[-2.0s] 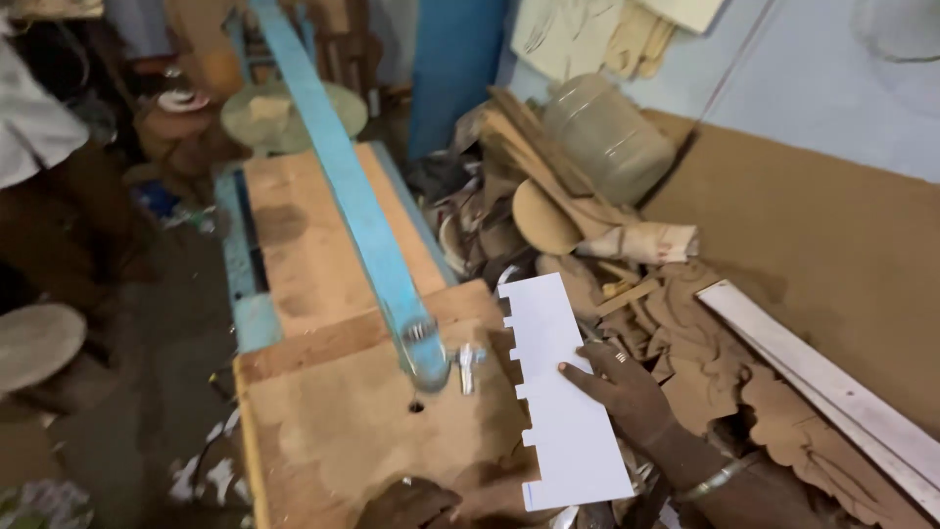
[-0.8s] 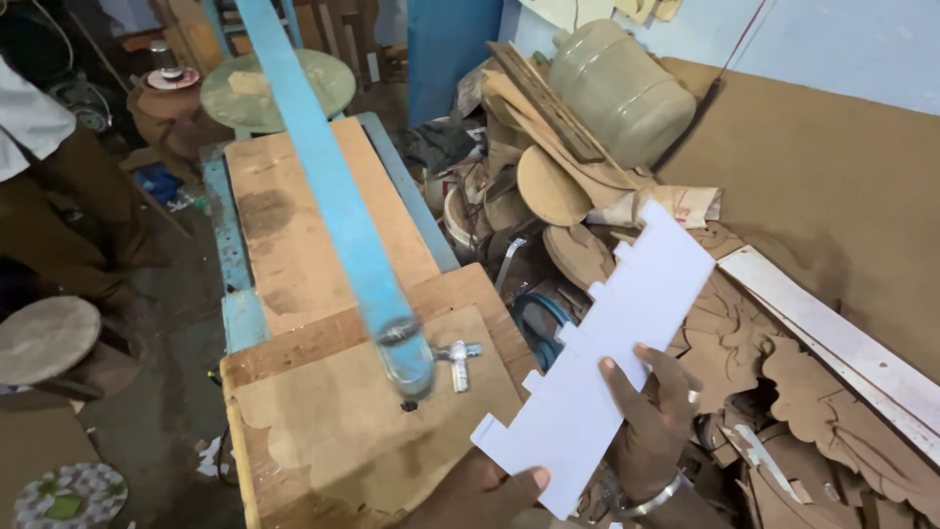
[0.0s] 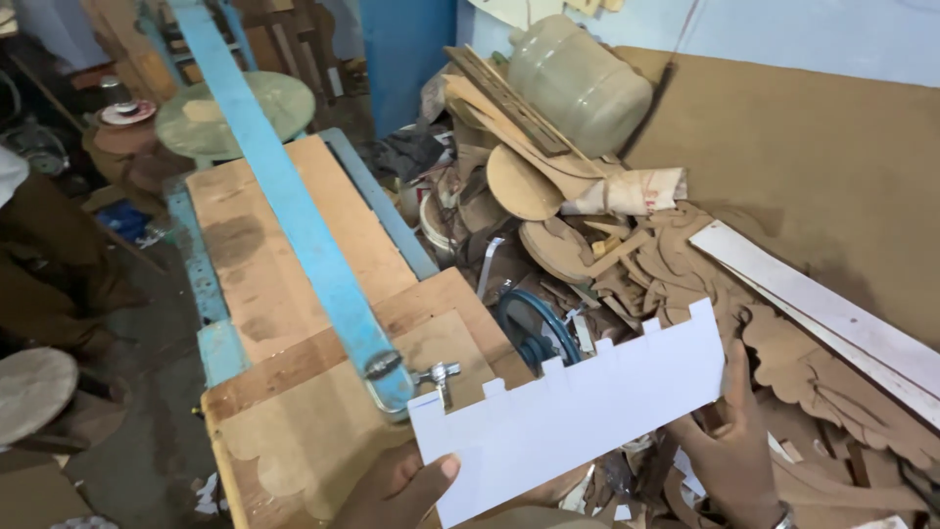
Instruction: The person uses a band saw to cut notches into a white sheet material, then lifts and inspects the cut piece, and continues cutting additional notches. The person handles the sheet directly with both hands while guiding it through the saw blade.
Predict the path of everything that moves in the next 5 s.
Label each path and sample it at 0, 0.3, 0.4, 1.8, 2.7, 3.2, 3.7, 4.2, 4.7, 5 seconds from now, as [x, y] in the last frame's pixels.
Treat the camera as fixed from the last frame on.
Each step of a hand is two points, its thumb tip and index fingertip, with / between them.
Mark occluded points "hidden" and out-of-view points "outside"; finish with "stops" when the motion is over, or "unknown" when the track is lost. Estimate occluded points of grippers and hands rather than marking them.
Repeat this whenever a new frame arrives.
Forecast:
white notched sheet: [577, 416] [579, 422] [580, 425] [587, 423] [589, 433] stops
right hand: [665, 410]/[729, 344] [676, 424]/[748, 357] [680, 429]/[750, 358] [683, 422]/[752, 361] [686, 437]/[760, 371] stops

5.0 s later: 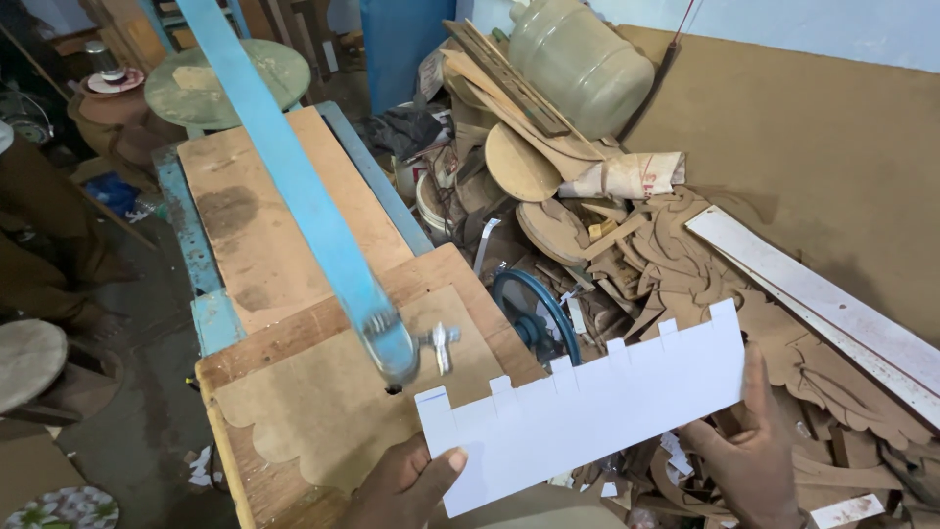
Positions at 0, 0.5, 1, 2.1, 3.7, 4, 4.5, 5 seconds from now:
white notched sheet: [587, 410] [594, 410] [591, 409] [593, 410] outside hidden hidden hidden
left hand: [461, 450]/[480, 429] [464, 452]/[487, 431] [461, 452]/[485, 436] [465, 453]/[486, 433] outside unknown

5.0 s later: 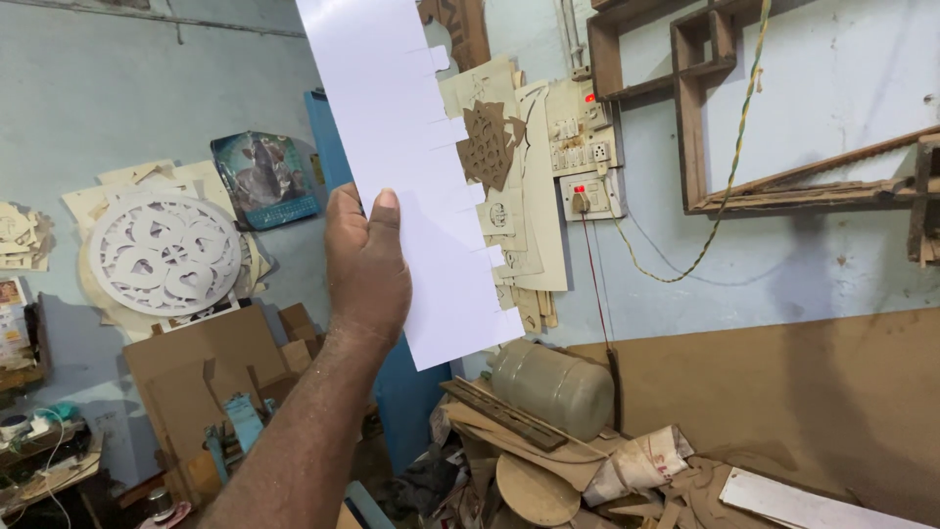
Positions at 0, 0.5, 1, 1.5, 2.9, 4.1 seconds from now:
white notched sheet: [408, 165] [430, 172] [439, 161] [432, 172] [425, 194] [473, 247]
left hand: [383, 194]/[389, 191] [403, 198]/[409, 195] [408, 190]/[414, 188] [402, 201]/[407, 198] [397, 224]/[399, 217] [441, 266]/[444, 259]
right hand: [572, 492]/[547, 484] [577, 490]/[553, 475] [576, 438]/[560, 387] [553, 424]/[533, 375] [565, 433]/[547, 384] [552, 368]/[537, 302]

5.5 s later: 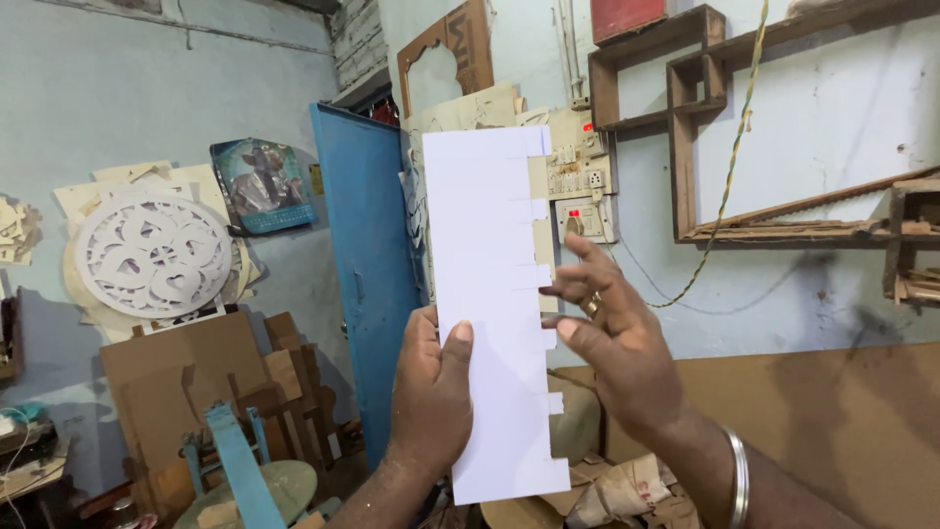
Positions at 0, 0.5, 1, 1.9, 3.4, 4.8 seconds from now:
white notched sheet: [495, 312] [497, 324] [479, 306] [484, 315] [482, 323] [463, 315]
left hand: [460, 325]/[464, 319] [463, 335]/[467, 331] [448, 325]/[453, 318] [456, 328]/[459, 311] [453, 334]/[454, 320] [432, 333]/[441, 330]
right hand: [561, 329]/[554, 276] [563, 324]/[554, 267] [564, 400]/[556, 332] [548, 431]/[544, 365] [543, 438]/[536, 372] [551, 460]/[551, 373]

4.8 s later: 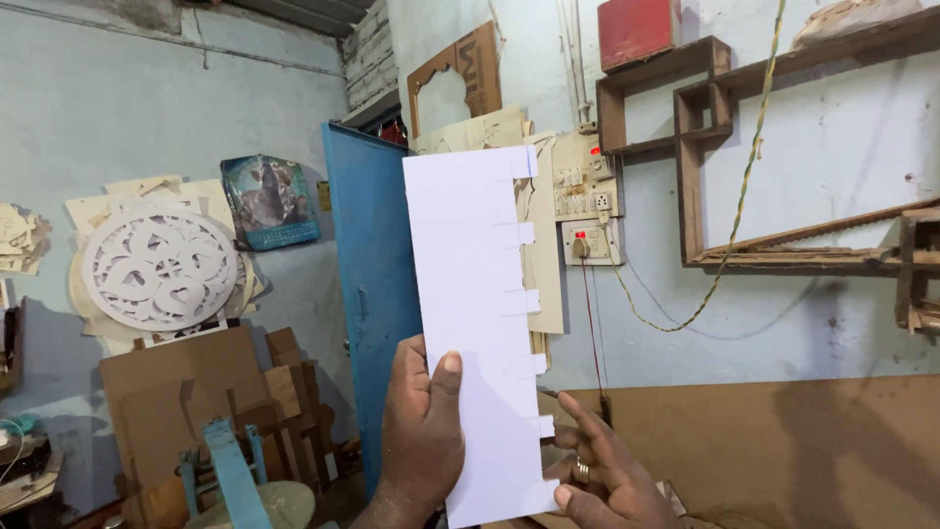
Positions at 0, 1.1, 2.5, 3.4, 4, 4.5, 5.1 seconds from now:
white notched sheet: [479, 336] [482, 345] [496, 361] [471, 343] [472, 347] [506, 384] [510, 399]
left hand: [449, 355]/[456, 351] [451, 362]/[458, 359] [466, 376]/[471, 369] [441, 365]/[448, 356] [440, 370]/[445, 361] [471, 395]/[478, 385] [478, 410]/[483, 398]
right hand: [565, 489]/[565, 397] [549, 480]/[544, 389] [550, 450]/[549, 369] [563, 516]/[558, 449] outside/[550, 478] [561, 401]/[572, 321] [565, 419]/[567, 349]

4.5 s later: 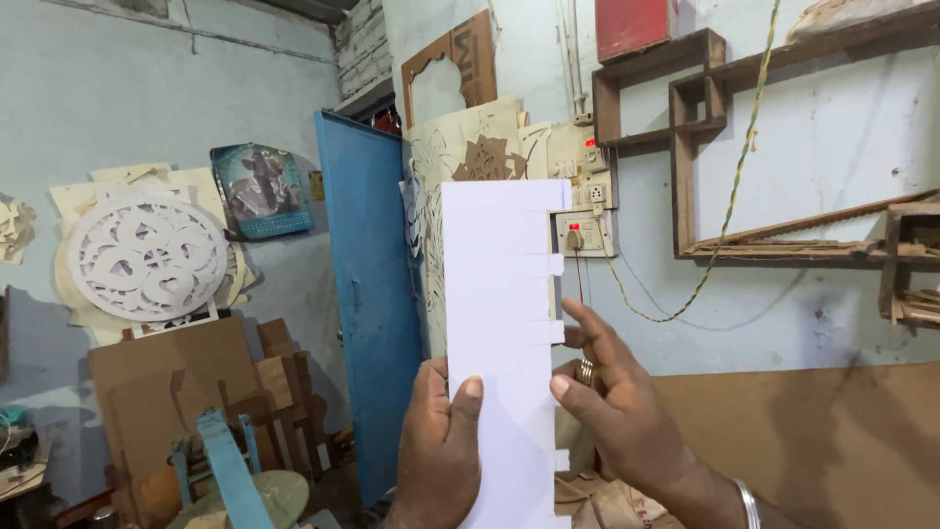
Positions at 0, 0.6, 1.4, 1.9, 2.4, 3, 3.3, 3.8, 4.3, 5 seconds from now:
white notched sheet: [504, 367] [508, 382] outside outside outside outside outside outside outside outside
left hand: [470, 378]/[476, 369] [476, 392]/[480, 381] outside outside outside outside outside outside outside outside
right hand: [558, 383]/[569, 307] [561, 401]/[564, 334] outside outside outside outside outside outside outside outside

